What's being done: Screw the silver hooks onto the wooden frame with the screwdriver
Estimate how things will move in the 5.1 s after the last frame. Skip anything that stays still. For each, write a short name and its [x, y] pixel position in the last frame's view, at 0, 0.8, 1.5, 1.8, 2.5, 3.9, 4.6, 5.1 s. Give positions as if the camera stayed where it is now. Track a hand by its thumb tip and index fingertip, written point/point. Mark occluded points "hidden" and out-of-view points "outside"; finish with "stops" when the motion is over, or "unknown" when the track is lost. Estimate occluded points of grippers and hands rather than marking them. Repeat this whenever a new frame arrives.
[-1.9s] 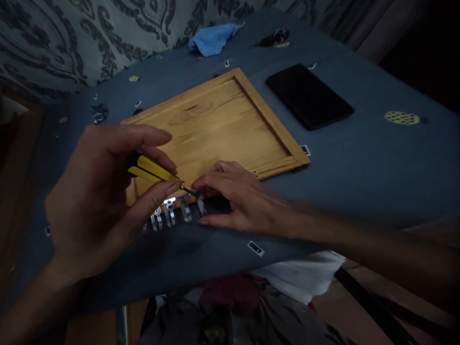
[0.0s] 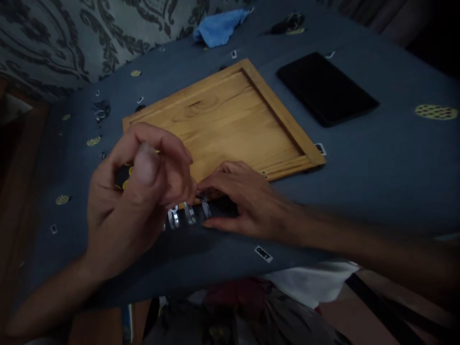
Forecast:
yellow and black screwdriver: hidden hidden hidden hidden hidden [212, 136] [210, 149] [142, 131]
right hand: [198, 224]/[194, 196] [199, 222]/[198, 197] [200, 223]/[197, 190] [200, 222]/[196, 192] [205, 198]/[199, 180] [186, 129]/[193, 130] [186, 167]/[195, 166] [213, 175]/[216, 173]

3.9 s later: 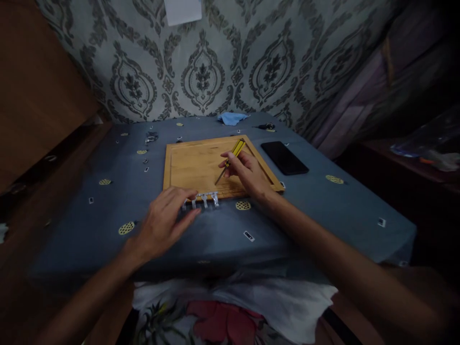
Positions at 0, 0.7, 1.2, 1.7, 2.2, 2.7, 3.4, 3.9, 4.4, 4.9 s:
yellow and black screwdriver: [231, 159] [231, 163] [214, 145] [216, 155] [216, 159] [217, 159] [217, 163] [216, 165] [214, 170] [212, 171]
left hand: [195, 207]/[198, 196] [226, 179]/[224, 153] [220, 151]/[221, 143] [221, 158]/[220, 140] [218, 166]/[222, 146] [217, 170]/[222, 142] [220, 173]/[224, 154] [221, 175]/[225, 159] [222, 177]/[218, 168] [221, 174]/[212, 169]
right hand: [224, 151]/[220, 156] [221, 166]/[220, 172] [229, 178]/[230, 177] [232, 194]/[222, 189] [228, 197]/[217, 189] [227, 198]/[217, 190] [227, 198]/[218, 190] [225, 201]/[216, 189] stops

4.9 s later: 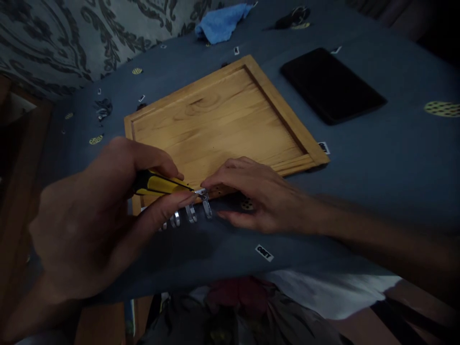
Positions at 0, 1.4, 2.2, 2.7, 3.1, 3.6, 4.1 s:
yellow and black screwdriver: [168, 185] hidden [167, 182] [168, 183] [164, 178] [159, 172] [155, 165]

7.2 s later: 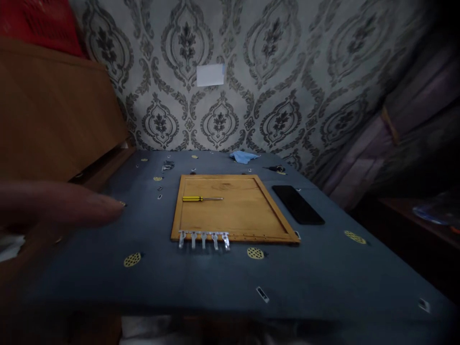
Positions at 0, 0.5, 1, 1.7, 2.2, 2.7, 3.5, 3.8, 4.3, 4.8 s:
silver metal hook: hidden hidden hidden hidden hidden [168, 177] [168, 163] [200, 204] [217, 219] [241, 235]

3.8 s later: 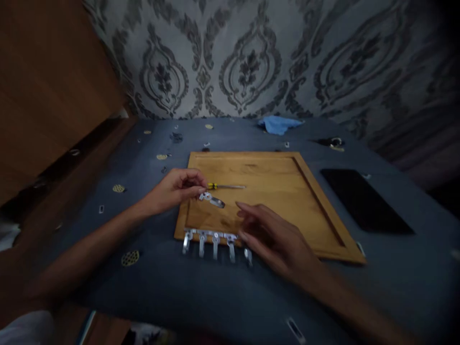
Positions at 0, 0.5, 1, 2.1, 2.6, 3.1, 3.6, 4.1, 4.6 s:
silver metal hook: [211, 199] [234, 225] [270, 250] [266, 253] [267, 253] [268, 253] [266, 256] stops
left hand: [207, 189]/[203, 189] [229, 212]/[227, 208] [245, 249]/[249, 232] [257, 267]/[262, 247] [258, 266]/[259, 250] [264, 268]/[258, 246] [260, 267]/[258, 249] [260, 267]/[257, 250] [265, 278]/[257, 248]
right hand: [244, 231]/[234, 209] [243, 245]/[239, 243] [273, 265]/[271, 270] [269, 267]/[271, 284] [269, 266]/[269, 283] [274, 264]/[274, 289] [288, 271]/[275, 266] [284, 271]/[262, 258] [284, 274]/[263, 260]

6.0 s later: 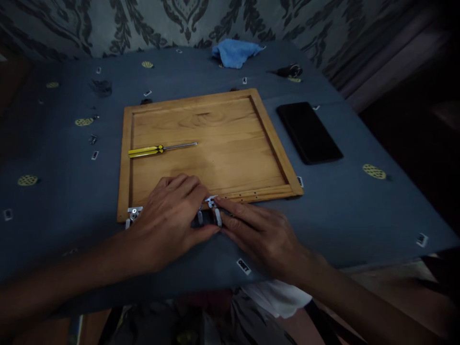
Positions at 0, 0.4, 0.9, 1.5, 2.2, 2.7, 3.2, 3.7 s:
left hand: [214, 222]/[207, 205] [212, 222]/[208, 204] [212, 222]/[208, 204] [181, 165]/[173, 161] unknown
right hand: [223, 223]/[213, 215] [226, 223]/[215, 215] [226, 220]/[216, 217] [225, 221]/[215, 216] [223, 223]/[213, 216] [225, 223]/[208, 216] [228, 221]/[205, 211] [223, 225]/[202, 209]

